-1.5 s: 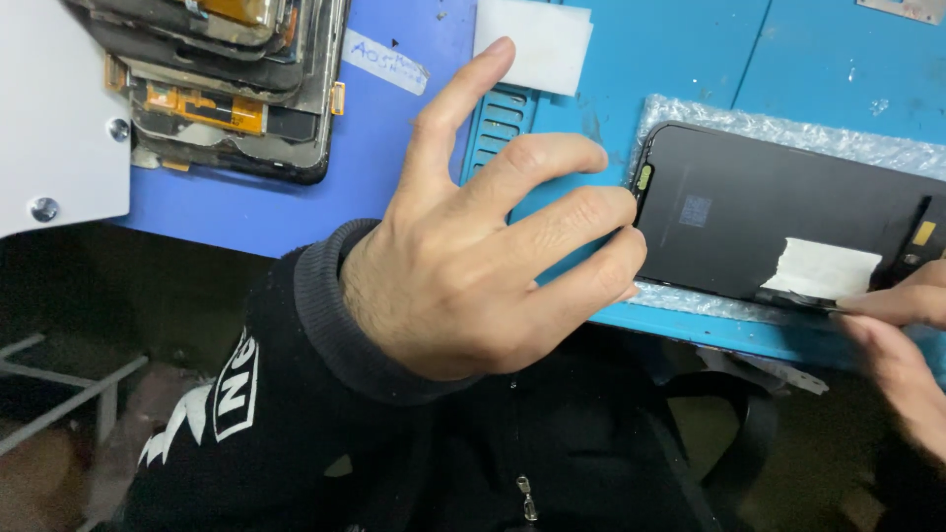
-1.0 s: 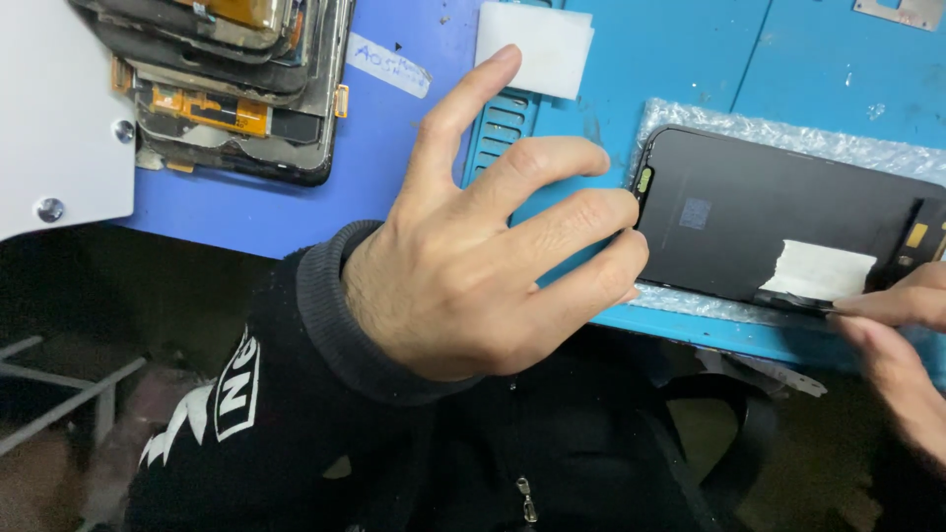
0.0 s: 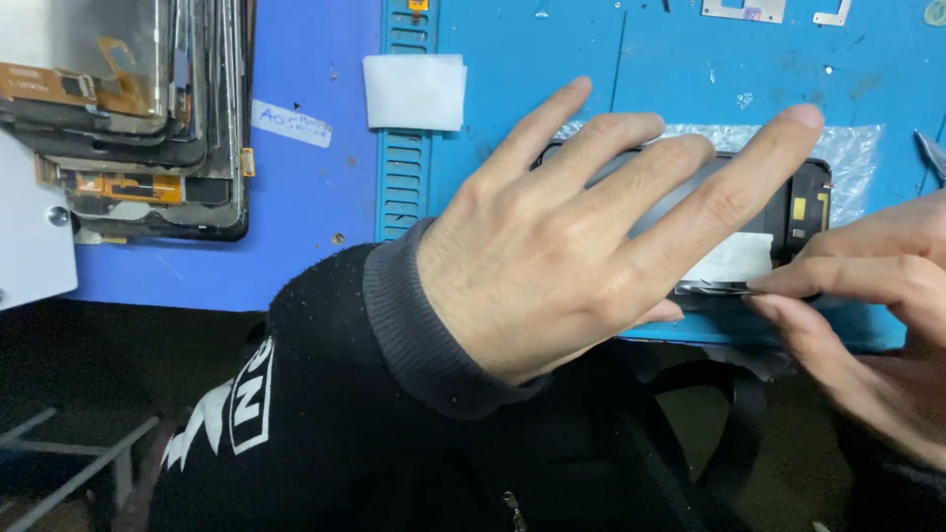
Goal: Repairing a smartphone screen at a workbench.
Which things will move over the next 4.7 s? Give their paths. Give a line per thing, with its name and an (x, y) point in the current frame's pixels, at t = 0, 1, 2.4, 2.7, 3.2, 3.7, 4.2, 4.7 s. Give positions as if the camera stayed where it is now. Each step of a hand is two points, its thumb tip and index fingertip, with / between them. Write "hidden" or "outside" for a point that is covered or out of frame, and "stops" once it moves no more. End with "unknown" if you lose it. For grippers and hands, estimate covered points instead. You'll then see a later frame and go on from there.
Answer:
black phone display panel with white tape on its back: (692, 222) (688, 216) (775, 219) (886, 255) (880, 250) (887, 221) outside outside
left hand: (673, 305)/(786, 141) (688, 305)/(772, 145) (669, 317)/(767, 92) (705, 333)/outside unknown
right hand: (767, 301)/(776, 275) (817, 316)/(825, 264) (892, 358)/outside (790, 346)/outside (811, 327)/outside (862, 317)/outside outside outside

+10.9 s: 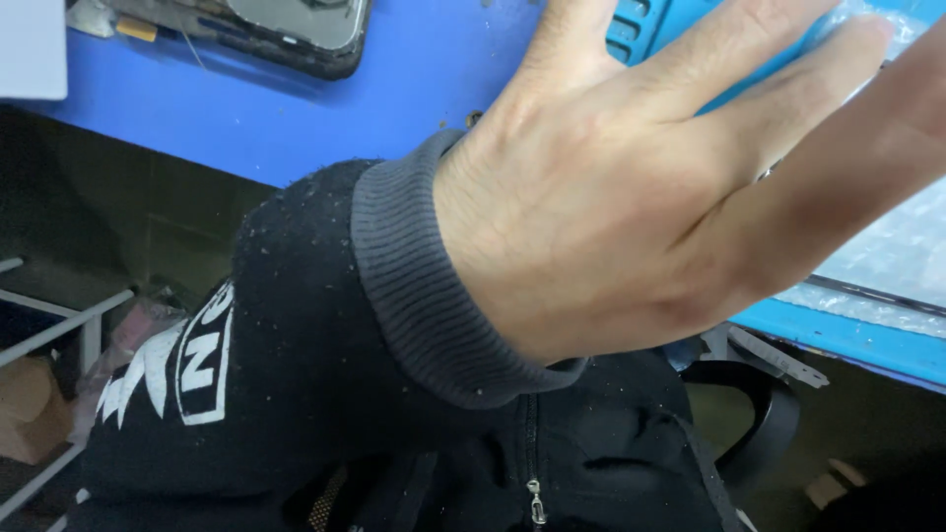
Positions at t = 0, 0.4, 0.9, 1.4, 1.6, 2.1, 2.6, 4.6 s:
frosted phone front glass with black frame: (879, 244) (879, 244) (879, 244) outside outside outside outside outside
left hand: (556, 188)/(633, 33) (649, 218)/(807, 34) (697, 281)/outside unknown

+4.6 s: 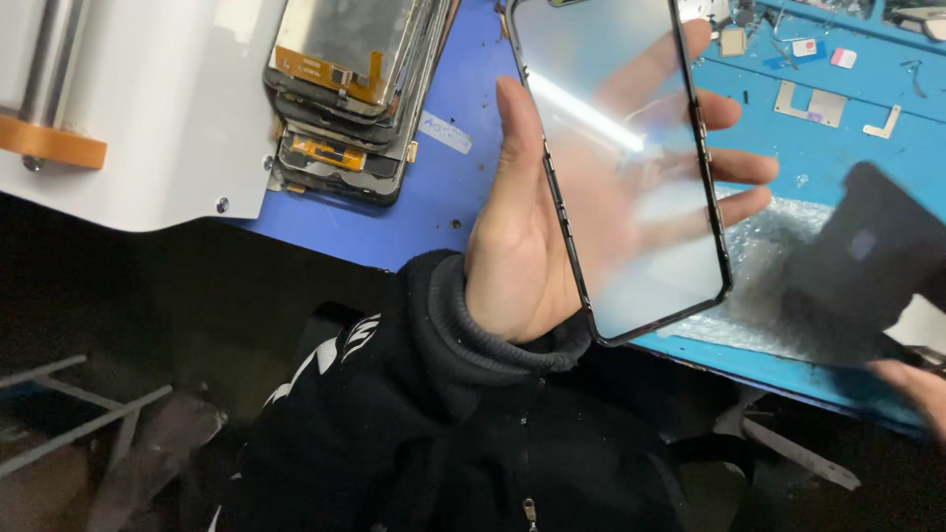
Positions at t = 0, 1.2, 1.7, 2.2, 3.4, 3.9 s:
black phone display panel with white tape on its back: hidden (799, 279) (806, 268) (841, 249) stops
frosted phone front glass with black frame: (621, 155) (640, 175) (652, 172) (696, 213) (702, 219) (709, 218)
left hand: (483, 98)/(661, 92) (494, 68)/(683, 77) (527, 57)/(724, 86) (625, 93)/(780, 122) (639, 86)/(782, 136) (646, 74)/(781, 136)

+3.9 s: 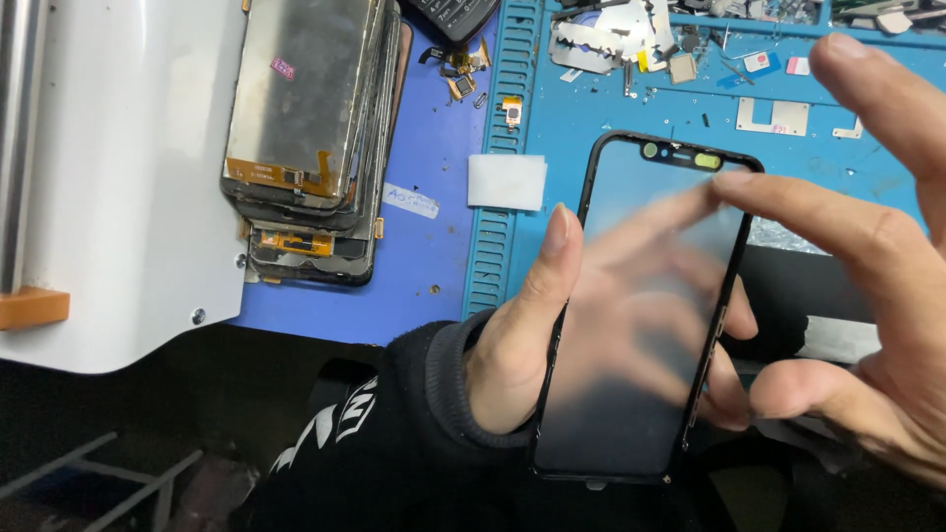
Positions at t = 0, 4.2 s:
frosted phone front glass with black frame: (645, 310) (683, 337)
left hand: (548, 204)/(712, 205) (570, 281)/(768, 203)
right hand: (753, 405)/(760, 168) (926, 302)/(941, 237)

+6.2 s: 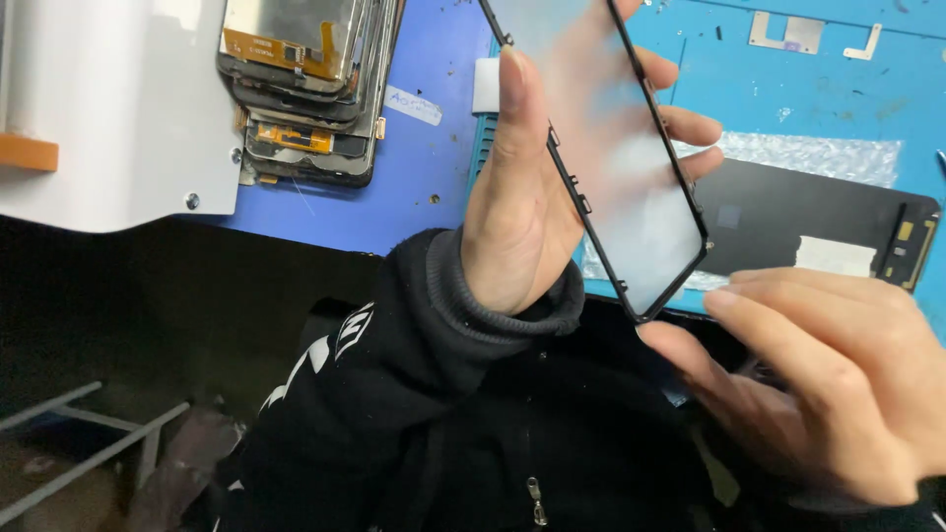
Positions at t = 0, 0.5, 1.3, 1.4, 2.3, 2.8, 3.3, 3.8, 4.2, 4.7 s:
frosted phone front glass with black frame: (599, 140) (699, 85) (775, 54) (775, 54) (762, 64) (765, 81) (764, 79) (774, 56) (807, 52) (814, 89)
left hand: (494, 73)/(613, 50) (680, 183)/outside (709, 189)/(706, 2) (706, 184)/(705, 4) (661, 162)/outside (666, 157)/(669, 20) (667, 160)/(670, 21) (664, 166)/outside (666, 185)/outside (671, 219)/(732, 28)
right hand: (672, 324)/(732, 278) (775, 253)/(826, 248) (849, 239)/(773, 252) (847, 241)/(771, 254) (841, 248)/(777, 269) (845, 254)/(781, 271) (838, 250)/(775, 271) (826, 251)/(772, 269) (794, 253)/(743, 264) (758, 269)/(732, 296)

